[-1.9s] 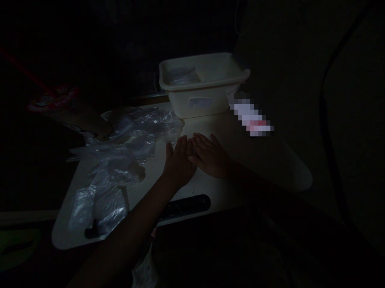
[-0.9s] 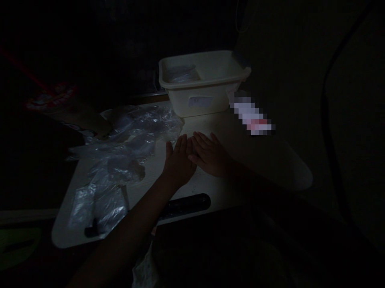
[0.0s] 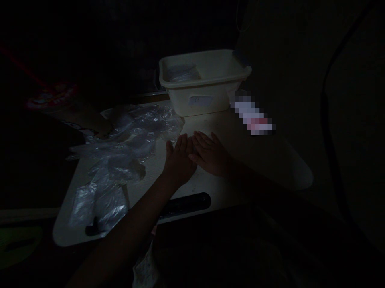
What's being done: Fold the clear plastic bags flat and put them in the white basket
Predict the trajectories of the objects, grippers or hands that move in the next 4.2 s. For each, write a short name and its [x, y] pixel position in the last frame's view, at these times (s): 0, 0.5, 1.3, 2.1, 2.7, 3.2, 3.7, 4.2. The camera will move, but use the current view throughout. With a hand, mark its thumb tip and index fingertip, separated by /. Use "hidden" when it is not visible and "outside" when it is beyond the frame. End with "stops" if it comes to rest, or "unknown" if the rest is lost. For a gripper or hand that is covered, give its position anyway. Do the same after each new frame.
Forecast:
small folded clear plastic bag: hidden hidden [203, 150] [201, 153] [203, 153] [198, 144] [191, 144] [192, 149]
left hand: [195, 155]/[192, 139] [195, 156]/[192, 139] [201, 156]/[197, 139] [194, 143]/[197, 138] [195, 146]/[197, 149] [189, 141]/[191, 144] [184, 136]/[185, 142] [182, 137]/[184, 139]
right hand: [189, 156]/[191, 140] [189, 157]/[190, 140] [198, 142]/[199, 141] [199, 141]/[195, 136] [201, 136]/[197, 131] [206, 127]/[203, 128] [199, 139]/[203, 146] [196, 142]/[203, 151]

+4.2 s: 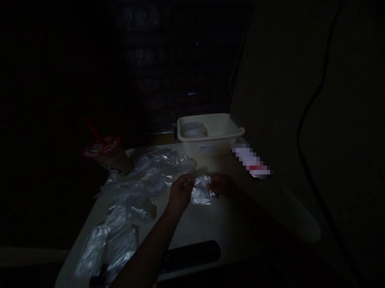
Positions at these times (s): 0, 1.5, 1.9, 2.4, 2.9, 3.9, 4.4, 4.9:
small folded clear plastic bag: [202, 190] [192, 128] [190, 129] [190, 128] stops
clear plastic bag: hidden hidden hidden hidden [183, 165] [191, 170] [198, 170] [199, 174]
left hand: [194, 179]/[195, 181] [193, 182]/[190, 172] [193, 181]/[191, 171] [192, 183]/[198, 177] [185, 180]/[184, 171] [186, 179]/[189, 177] [192, 180]/[191, 175] unknown
right hand: [206, 185]/[212, 193] [191, 121]/[196, 120] [191, 122]/[186, 123] [196, 121]/[189, 121] [209, 170]/[203, 167] [206, 167]/[204, 169] [215, 160]/[213, 165] [210, 167]/[209, 170]

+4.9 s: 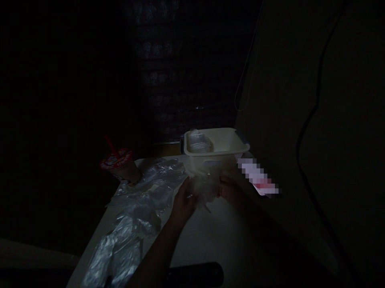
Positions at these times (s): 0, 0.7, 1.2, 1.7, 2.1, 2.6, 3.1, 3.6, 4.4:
clear plastic bag: [205, 189] [197, 190] [200, 196] [209, 210] [211, 218] [208, 225] [214, 219] [218, 184] [213, 203]
right hand: [215, 182]/[215, 184] [206, 199]/[204, 178] [222, 181]/[222, 185] [222, 185]/[222, 186] [227, 185]/[227, 187] [232, 197]/[233, 198] unknown

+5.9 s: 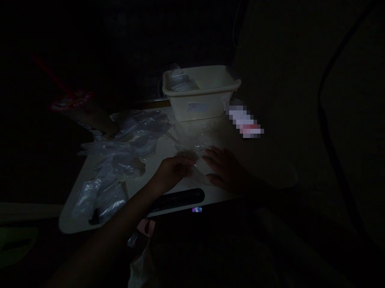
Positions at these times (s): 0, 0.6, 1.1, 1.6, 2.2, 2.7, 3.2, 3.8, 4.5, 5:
left hand: [190, 170]/[194, 166] [186, 179]/[188, 177] [176, 190]/[181, 188] [200, 173]/[197, 157] [203, 180]/[199, 161] [202, 181]/[199, 162] [202, 186]/[198, 165] [195, 178]/[192, 160] [206, 188]/[201, 165] unknown

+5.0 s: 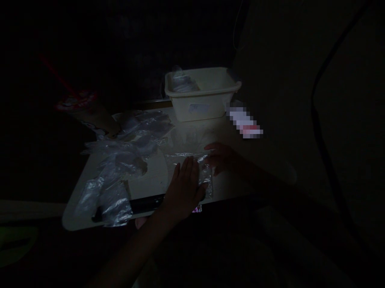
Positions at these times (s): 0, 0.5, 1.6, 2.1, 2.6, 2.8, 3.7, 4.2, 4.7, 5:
clear plastic bag: [190, 158] [189, 158] [189, 157] [189, 158] [188, 157] [188, 158] [185, 157] stops
right hand: [205, 162]/[203, 150] [204, 165]/[202, 156] [216, 155]/[212, 148] [226, 150]/[220, 145] [221, 148]/[220, 134] [219, 152]/[220, 139] [208, 154]/[202, 144] [206, 154]/[201, 150] [204, 158]/[197, 151] [203, 156]/[196, 147]

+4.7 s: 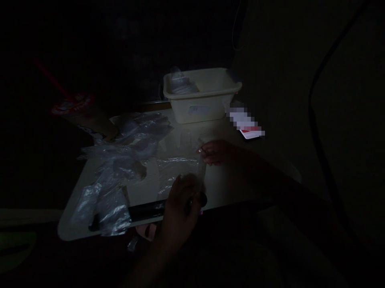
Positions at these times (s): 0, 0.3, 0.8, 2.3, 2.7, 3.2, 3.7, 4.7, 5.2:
clear plastic bag: [181, 162] [183, 162] [183, 161] [183, 160] [185, 160] [189, 160] [187, 164] stops
left hand: [197, 196]/[202, 190] [200, 203]/[207, 203] [195, 197]/[196, 194] [219, 221]/[217, 188] [224, 219]/[222, 187] [187, 196]/[190, 175] [181, 207]/[184, 188] [183, 181]/[184, 167] [183, 182]/[183, 169]
right hand: [206, 162]/[198, 154] [204, 159]/[196, 150] [203, 159]/[196, 149] [185, 153]/[186, 131] [196, 138]/[194, 131] [178, 146]/[179, 143] [172, 146]/[172, 146] [162, 148]/[158, 147] [178, 148]/[176, 149]

